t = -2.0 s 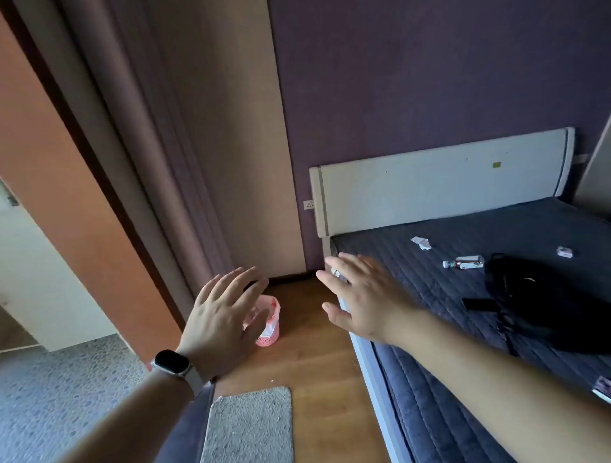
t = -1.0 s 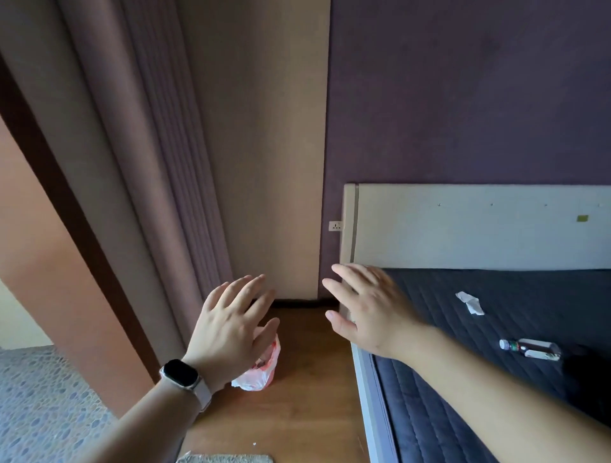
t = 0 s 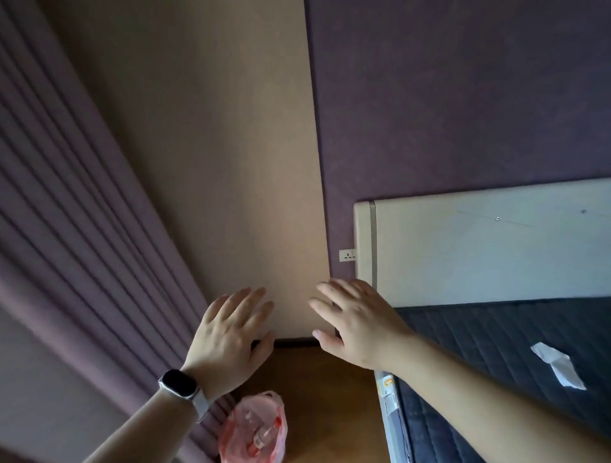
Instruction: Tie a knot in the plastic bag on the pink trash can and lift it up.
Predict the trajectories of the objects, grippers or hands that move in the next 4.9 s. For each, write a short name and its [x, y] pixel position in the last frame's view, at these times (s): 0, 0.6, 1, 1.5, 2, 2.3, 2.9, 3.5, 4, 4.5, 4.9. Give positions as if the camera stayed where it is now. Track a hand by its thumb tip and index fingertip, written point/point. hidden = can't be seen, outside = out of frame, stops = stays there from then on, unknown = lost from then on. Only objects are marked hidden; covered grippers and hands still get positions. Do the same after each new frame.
left hand: [270, 329]/[267, 307] [232, 279]/[227, 265] [197, 259]/[192, 252] [184, 286]/[172, 283] [204, 299]/[189, 303] [218, 356]/[206, 360] [262, 440]/[255, 452] outside outside outside [251, 447]/[250, 444]
right hand: [317, 328]/[316, 302] [266, 262]/[263, 249] [223, 243]/[219, 235] [207, 262]/[195, 259] [221, 283]/[207, 285] [232, 321]/[219, 322] [269, 386]/[260, 384] [282, 406]/[266, 398] [280, 408]/[274, 403] [274, 395]/[276, 394] [265, 398]/[269, 395]

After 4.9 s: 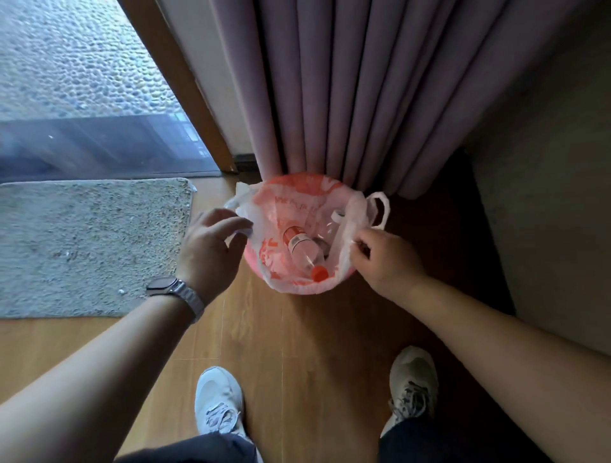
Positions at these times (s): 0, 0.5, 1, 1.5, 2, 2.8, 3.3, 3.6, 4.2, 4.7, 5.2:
white plastic bag with red print: [304, 235] [294, 232] [301, 233] [303, 231] [304, 231] [288, 238] [269, 238] [285, 241] [295, 215] [279, 219] [280, 214]
left hand: [242, 232]/[250, 227] [260, 224]/[259, 205] [251, 212]/[241, 222] [244, 213]/[241, 219] [270, 217]/[265, 223] [205, 252]/[195, 251] [225, 214]/[220, 224] [266, 180]/[262, 194] [299, 157]/[294, 167] [293, 136]/[307, 123] [292, 147]/[308, 145]
right hand: [352, 245]/[360, 253] [351, 229]/[354, 220] [364, 218]/[374, 218] [358, 217]/[361, 219] [309, 225]/[308, 227] [348, 247]/[358, 250] [323, 221]/[329, 230] [324, 196]/[323, 196] [321, 156]/[316, 165] [301, 129]/[282, 119] [297, 138]/[288, 141]

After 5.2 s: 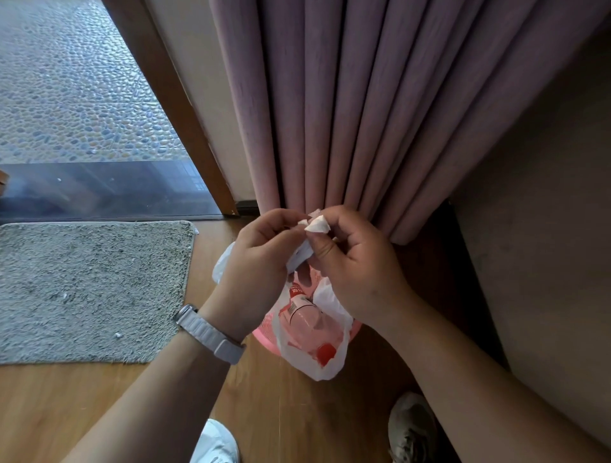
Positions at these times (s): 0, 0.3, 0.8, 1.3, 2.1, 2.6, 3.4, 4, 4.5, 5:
white plastic bag with red print: [310, 313] [311, 309] [316, 301] [314, 306] [305, 311] [306, 305] [309, 297] [306, 291] [311, 293] [303, 306]
left hand: [307, 233]/[319, 229] [294, 222]/[302, 228] [293, 224]/[298, 227] [320, 241]/[318, 235] [310, 241]/[307, 239] [300, 235]/[309, 232] [283, 228]/[281, 232] [261, 240]/[254, 252] [267, 242]/[266, 244] [289, 239]/[294, 248]
right hand: [310, 225]/[302, 224] [332, 218]/[326, 220] [346, 222]/[339, 226] [333, 223]/[345, 200] [305, 273]/[297, 243] [314, 236]/[302, 232] [335, 217]/[327, 240] [344, 250]/[349, 271] [340, 243]/[333, 248] [309, 246]/[292, 240]

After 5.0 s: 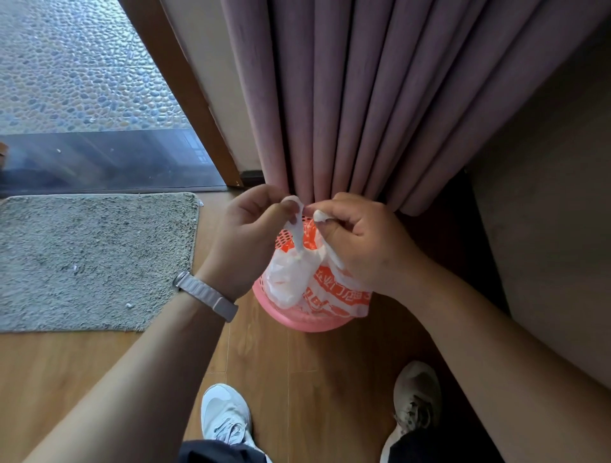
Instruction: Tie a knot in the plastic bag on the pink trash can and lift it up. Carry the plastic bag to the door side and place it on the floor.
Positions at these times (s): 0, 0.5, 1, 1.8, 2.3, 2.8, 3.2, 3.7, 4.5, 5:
white plastic bag with red print: [311, 274] [320, 277] [318, 270] [303, 226] outside hidden hidden hidden hidden hidden
left hand: [295, 202]/[301, 213] [322, 214]/[328, 206] [323, 223]/[324, 210] [309, 149]/[318, 155] unknown
right hand: [317, 210]/[299, 204] [318, 217]/[304, 181] [317, 219]/[315, 213] [308, 215]/[314, 202] [350, 47]/[345, 15] unknown

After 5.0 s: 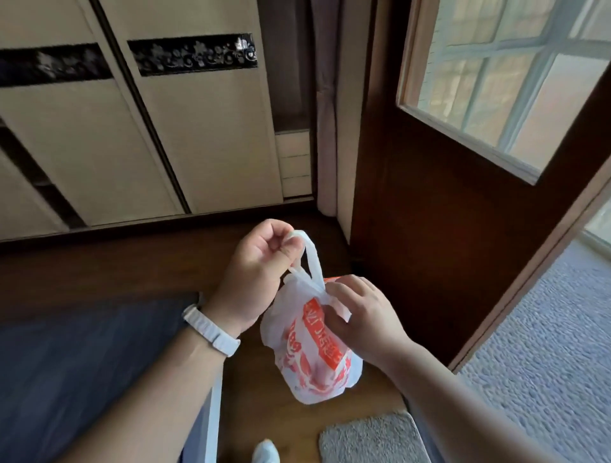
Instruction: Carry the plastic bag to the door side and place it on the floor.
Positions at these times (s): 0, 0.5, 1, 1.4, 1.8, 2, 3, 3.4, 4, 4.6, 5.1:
white plastic bag with red print: [309, 339] [224, 223] [242, 185] [265, 140] [248, 137] [233, 135] [169, 117] [149, 106] [82, 123] [30, 135] outside
left hand: [300, 239]/[302, 244] [215, 160]/[219, 166] [234, 136]/[234, 139] [257, 104]/[257, 106] [240, 102]/[241, 104] [223, 103]/[224, 105] [157, 95]/[158, 96] [136, 85]/[136, 87] [57, 102]/[58, 101] outside outside
right hand: [322, 311]/[323, 289] [246, 220]/[248, 209] [257, 181]/[258, 172] [269, 144]/[270, 139] [254, 138]/[253, 134] [239, 135]/[238, 132] [171, 117]/[171, 117] [151, 108]/[149, 109] [80, 123]/[80, 126] [21, 134]/[23, 138] outside

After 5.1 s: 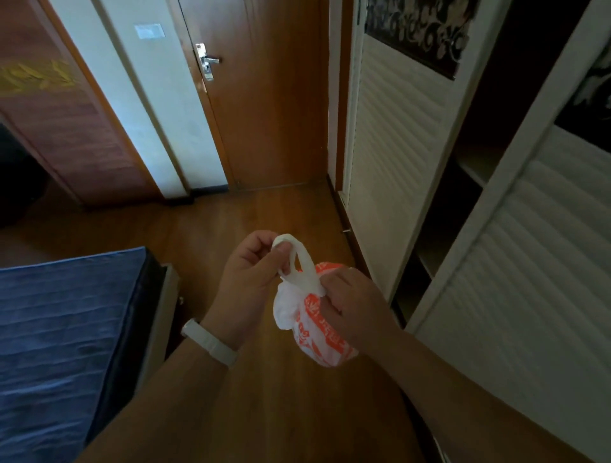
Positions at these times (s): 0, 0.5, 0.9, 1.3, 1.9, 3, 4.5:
white plastic bag with red print: [311, 315] [222, 237] [166, 187] [167, 169] [192, 116] [178, 92] [185, 124]
left hand: [283, 246]/[291, 251] [198, 177]/[200, 176] [156, 136]/[159, 136] [161, 122]/[162, 120] [186, 83]/[188, 82] [168, 66]/[169, 65] [179, 115]/[178, 113]
right hand: [315, 296]/[320, 286] [230, 214]/[239, 214] [179, 174]/[189, 173] [180, 158]/[188, 161] [199, 111]/[204, 117] [186, 91]/[189, 94] [192, 130]/[191, 128]

